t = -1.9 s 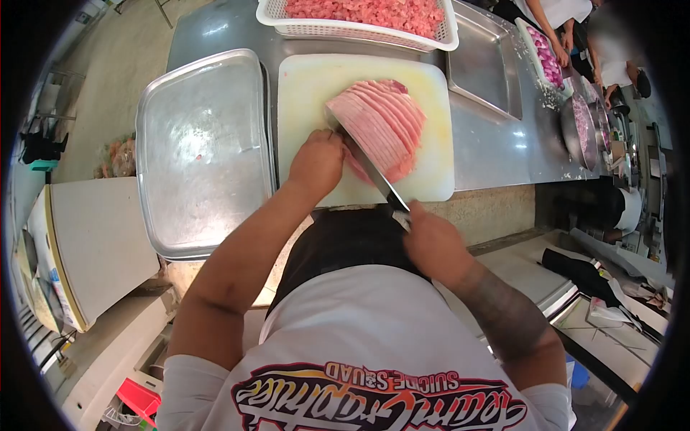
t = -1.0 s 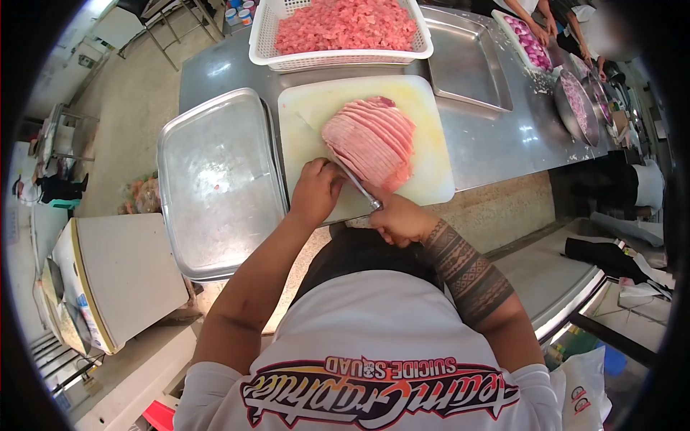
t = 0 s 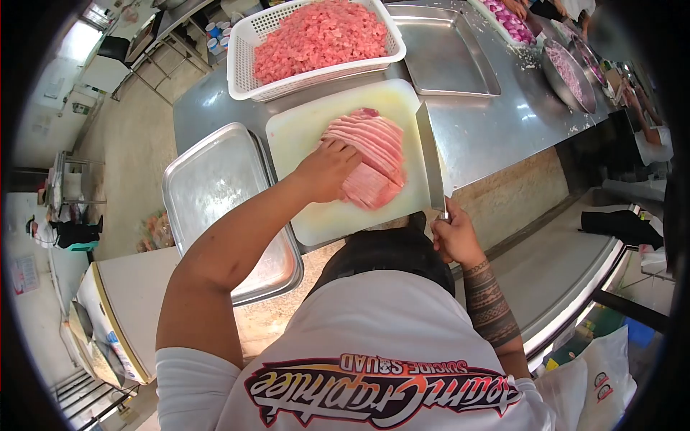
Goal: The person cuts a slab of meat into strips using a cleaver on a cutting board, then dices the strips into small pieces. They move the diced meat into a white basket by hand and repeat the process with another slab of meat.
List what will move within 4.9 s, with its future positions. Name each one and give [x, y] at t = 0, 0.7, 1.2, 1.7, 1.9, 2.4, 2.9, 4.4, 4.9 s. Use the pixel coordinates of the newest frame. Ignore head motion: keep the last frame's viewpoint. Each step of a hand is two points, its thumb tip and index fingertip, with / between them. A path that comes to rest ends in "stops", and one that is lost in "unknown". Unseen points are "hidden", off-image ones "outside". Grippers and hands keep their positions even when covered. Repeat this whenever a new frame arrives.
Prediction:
steel cleaver: [432, 164] [439, 155] [432, 148] [426, 147] [425, 146] [427, 145] [435, 145] [391, 154] [395, 148]
pink meat slab (strips): [373, 140] [373, 140] [373, 140] [373, 140] [373, 140] [373, 140] [379, 150] [372, 157] [377, 156]
pink meat slab with pale fat: [358, 181] [290, 172] [292, 140] [297, 121] [283, 133] [275, 107] [278, 134] stops
left hand: [343, 198]/[358, 160] [284, 158]/[292, 163] [282, 132]/[260, 128] [315, 138]/[283, 115] [289, 126]/[269, 121] [306, 123]/[289, 97] [367, 169]/[384, 125] [376, 162]/[348, 151] [378, 163]/[359, 141]
right hand: [434, 223]/[431, 197] [456, 205]/[449, 197] [458, 198]/[450, 191] [456, 197]/[446, 184] [455, 197]/[445, 183] [448, 196]/[445, 184] [445, 195]/[447, 185] [439, 193]/[430, 175] [453, 196]/[452, 184]

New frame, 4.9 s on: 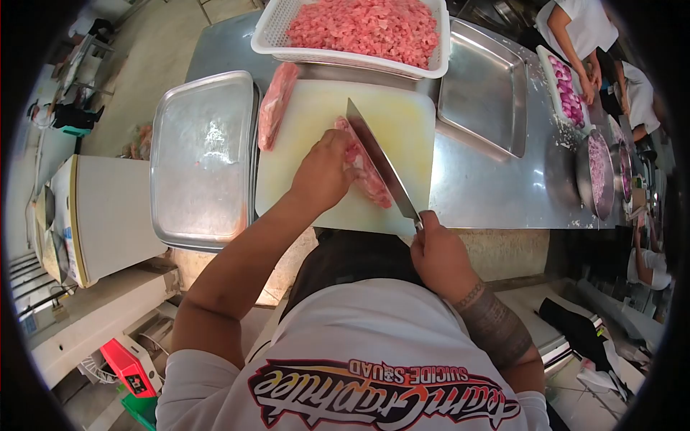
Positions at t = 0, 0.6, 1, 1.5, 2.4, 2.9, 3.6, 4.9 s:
steel cleaver: [384, 165] [369, 159] [359, 157] [360, 160] [375, 175] [389, 161] [385, 161] [354, 155]
pink meat slab (strips): [362, 165] [361, 167] [362, 163] [365, 164] [378, 158] [377, 166] [372, 162] [373, 155]
left hand: [360, 173]/[351, 143] [360, 171]/[350, 145] [356, 172]/[346, 148] [357, 174]/[348, 148] [358, 173]/[350, 141] [348, 164]/[369, 152] [301, 181]/[316, 168] [350, 167]/[341, 151]
right hand: [418, 238]/[423, 226] [406, 243]/[409, 226] [400, 237]/[399, 224] [398, 236]/[399, 220] [413, 244]/[418, 234] [418, 225]/[424, 220] [411, 225]/[417, 215] [387, 224]/[390, 211]

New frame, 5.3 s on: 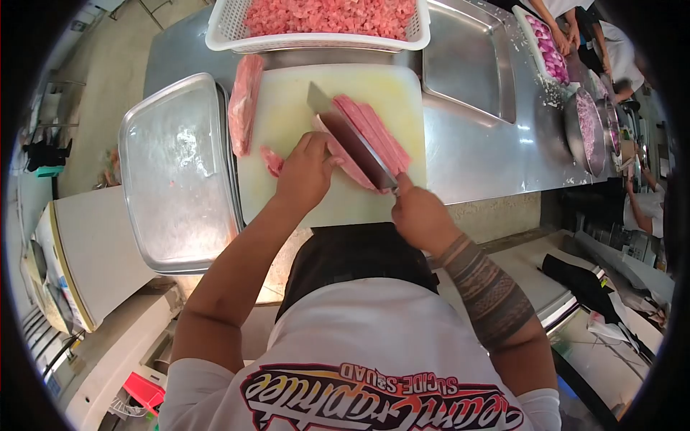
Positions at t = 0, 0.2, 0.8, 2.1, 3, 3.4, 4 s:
steel cleaver: [354, 143] [363, 147] [345, 156] [344, 162] [338, 131] [425, 145] [423, 127]
left hand: [341, 161]/[328, 142] [341, 159]/[329, 140] [336, 157]/[326, 145] [334, 156]/[325, 146] [335, 156]/[328, 142] [381, 140]/[362, 106] [296, 121]/[282, 98]
right hand: [402, 202]/[403, 187] [415, 228]/[419, 216] [398, 232]/[396, 222] [399, 240]/[398, 230] [384, 196]/[384, 181] [453, 221]/[458, 208] [455, 204]/[460, 191]

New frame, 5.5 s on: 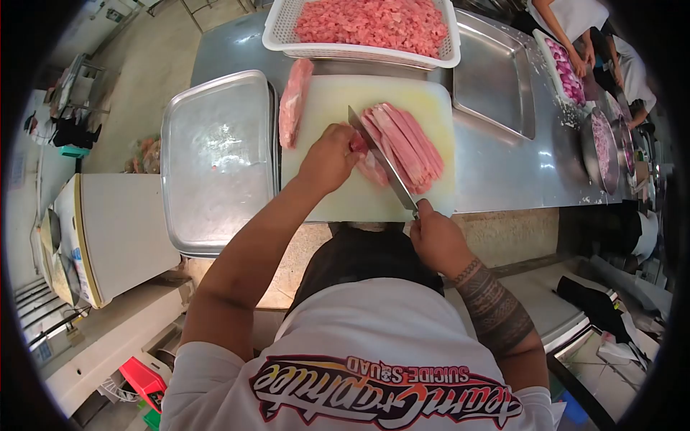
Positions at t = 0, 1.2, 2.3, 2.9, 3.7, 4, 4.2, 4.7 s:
steel cleaver: [384, 162] [354, 137] [355, 137] [355, 118] [345, 111] [357, 129] [352, 126] [344, 100]
pink meat slab (strips): [397, 148] [393, 144] [395, 143] [393, 137] [392, 136] [394, 137] [392, 137] [399, 134]
left hand: [357, 159]/[356, 137] [344, 138]/[344, 130] [349, 138]/[344, 125] [329, 137]/[324, 128] [334, 133]/[330, 114] [330, 120]/[327, 112] [331, 121]/[327, 116] [339, 112]/[337, 101]
right hand: [416, 224]/[424, 218] [388, 198]/[387, 186] [390, 200]/[392, 192] [390, 172]/[395, 162] [380, 167]/[385, 157] [398, 192]/[402, 180] [391, 189]/[392, 179] [377, 159]/[379, 145]

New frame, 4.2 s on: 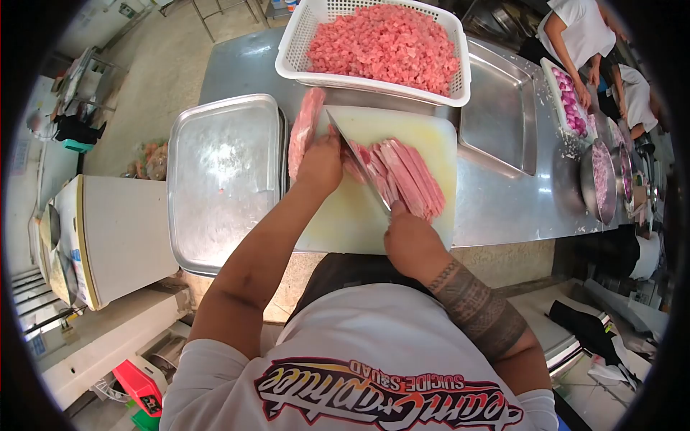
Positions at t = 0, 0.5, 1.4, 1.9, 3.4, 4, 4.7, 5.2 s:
steel cleaver: [361, 165] [355, 138] [393, 196] [450, 203] [365, 177] [362, 167] [387, 173] [456, 179]
pink meat slab (strips): [399, 177] [406, 175] [406, 182] [406, 182] [406, 182] [403, 185] [420, 196] [420, 196]
left hand: [339, 154]/[336, 149] [348, 147]/[346, 134] [344, 142]/[345, 132] [344, 124]/[342, 117] [322, 183]/[319, 166] [354, 167]/[354, 163] [355, 184]/[354, 181] [321, 194]/[322, 177]
right hand: [395, 229]/[397, 218] [383, 198]/[386, 184] [412, 257]/[420, 247] [450, 272]/[457, 266] [374, 234]/[384, 229] [374, 227]/[384, 219] [403, 227]/[412, 222] [466, 243]/[477, 237]

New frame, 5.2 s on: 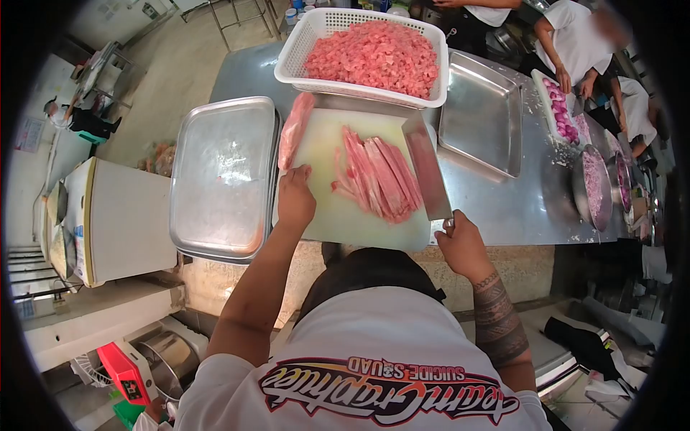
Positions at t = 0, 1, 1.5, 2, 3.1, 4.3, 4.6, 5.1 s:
steel cleaver: [427, 170] [413, 180] [403, 182] [419, 190] [419, 178] stops
pink meat slab (strips): [377, 177] [388, 175] [378, 178] [374, 181] [384, 186] [368, 172] [374, 183] [363, 183]
left hand: [305, 185]/[307, 169] [391, 178]/[351, 154] [380, 175]/[347, 155] [337, 144]/[345, 138] [359, 198]/[399, 175] [371, 195]/[353, 152] [380, 187]/[360, 146] [380, 163]/[369, 153]
right hand: [438, 233]/[450, 227] [429, 240]/[435, 230] [426, 239]/[432, 232] [435, 250]/[442, 243] [426, 241]/[433, 236] [433, 236]/[442, 230] [434, 236]/[443, 230] [440, 229]/[448, 228]

